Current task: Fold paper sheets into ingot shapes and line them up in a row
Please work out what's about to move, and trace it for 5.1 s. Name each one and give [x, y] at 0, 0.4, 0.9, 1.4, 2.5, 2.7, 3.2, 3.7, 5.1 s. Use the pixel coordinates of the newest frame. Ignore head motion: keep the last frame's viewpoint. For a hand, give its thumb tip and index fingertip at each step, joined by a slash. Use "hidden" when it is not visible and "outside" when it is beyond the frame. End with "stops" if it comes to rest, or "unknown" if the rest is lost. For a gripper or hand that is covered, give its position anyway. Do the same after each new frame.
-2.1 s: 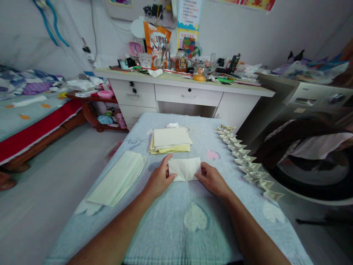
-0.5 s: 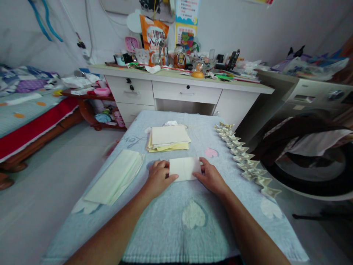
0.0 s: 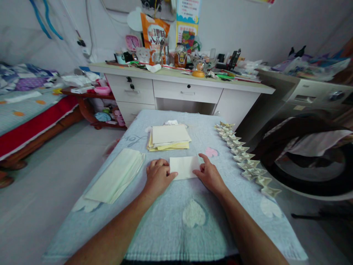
cream paper sheet: [184, 167] [184, 167] [184, 166] [184, 165] [184, 175] [184, 176] [183, 163] [184, 172] [188, 172]
left hand: [176, 173]/[170, 178] [176, 172]/[170, 177] [177, 172]/[180, 164] [182, 176]/[185, 174] [178, 171]/[179, 170] [177, 170]/[177, 169] [173, 168]/[173, 168] [175, 168]/[173, 167] [177, 168]/[176, 168]
right hand: [195, 170]/[198, 155] [195, 170]/[197, 157] [194, 170]/[196, 160] [191, 179]/[188, 167] [193, 170]/[192, 174] [192, 171]/[192, 173] [197, 167]/[195, 165] [201, 175]/[196, 172] [197, 164]/[196, 164]

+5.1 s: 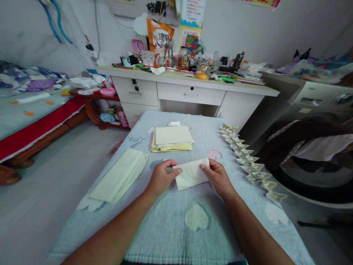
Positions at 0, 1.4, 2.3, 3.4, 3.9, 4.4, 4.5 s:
left hand: [181, 170]/[179, 170] [177, 165]/[176, 168] [176, 169]/[175, 171] [179, 171]/[181, 172] [183, 182]/[184, 171] stops

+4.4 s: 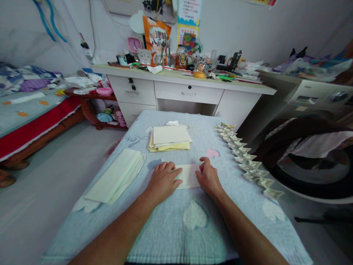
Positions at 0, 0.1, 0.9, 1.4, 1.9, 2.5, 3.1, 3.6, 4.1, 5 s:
left hand: [180, 181]/[183, 171] [180, 182]/[182, 171] [180, 181]/[181, 173] [181, 183]/[181, 173] [180, 182]/[181, 173] [179, 181]/[181, 176] [179, 180]/[181, 178] [174, 184]/[180, 174] [174, 187]/[180, 173] [172, 189]/[180, 174]
right hand: [198, 171]/[199, 161] [198, 171]/[199, 161] [198, 170]/[200, 160] [192, 173]/[188, 168] [187, 177]/[184, 175] [187, 177]/[184, 174] [187, 178]/[184, 174] [187, 179]/[185, 174] [176, 184]/[185, 170] [208, 181]/[211, 159]

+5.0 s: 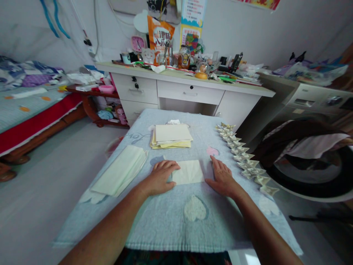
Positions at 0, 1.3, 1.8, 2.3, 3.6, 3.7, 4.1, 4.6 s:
cream paper sheet: [187, 172] [186, 174] [191, 162] [185, 160] [183, 166] stops
left hand: [173, 184]/[181, 170] [179, 184]/[180, 159] [182, 173]/[173, 149] [181, 163]/[178, 154] [173, 176]/[178, 172] [176, 176]/[178, 173] [178, 172]/[178, 173] [177, 171]/[177, 173]
right hand: [208, 178]/[211, 157] [194, 170]/[193, 162] [201, 160]/[202, 155] [195, 164]/[197, 154] [190, 181]/[187, 180] [190, 180]/[187, 180] [189, 173]/[190, 177] [189, 172]/[192, 176]

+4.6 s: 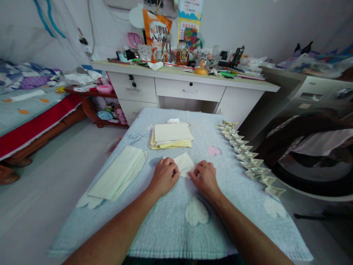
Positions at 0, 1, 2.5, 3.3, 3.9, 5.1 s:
cream paper sheet: [183, 165] [184, 165] [185, 165] [191, 161] [185, 174] [182, 182]
left hand: [178, 172]/[178, 174] [180, 173]/[186, 171] [178, 172]/[179, 155] [184, 165]/[182, 160] [181, 165]/[178, 157] [180, 173]/[184, 168]
right hand: [190, 173]/[194, 177] [190, 173]/[190, 172] [191, 173]/[194, 165] [193, 165]/[192, 158] [195, 166]/[194, 163] [191, 181]/[184, 177]

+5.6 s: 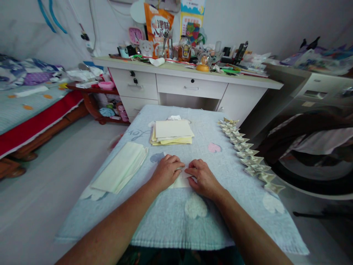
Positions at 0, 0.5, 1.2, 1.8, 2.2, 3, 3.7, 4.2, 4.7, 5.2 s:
left hand: [181, 170]/[186, 167] [183, 173]/[187, 173] [182, 174]/[185, 173] [181, 174]/[186, 172] [181, 178]/[186, 173] [178, 173]/[183, 175] [169, 175]/[179, 168] [177, 190]/[177, 179] [172, 185]/[178, 182] [178, 179]/[180, 182]
right hand: [189, 179]/[184, 174] [190, 182]/[183, 176] [198, 189]/[189, 180] [198, 186]/[197, 182] [187, 188]/[183, 178] [186, 189]/[182, 179] [185, 189]/[180, 179] [185, 188]/[183, 178] [189, 184]/[185, 181] [188, 180]/[185, 182]

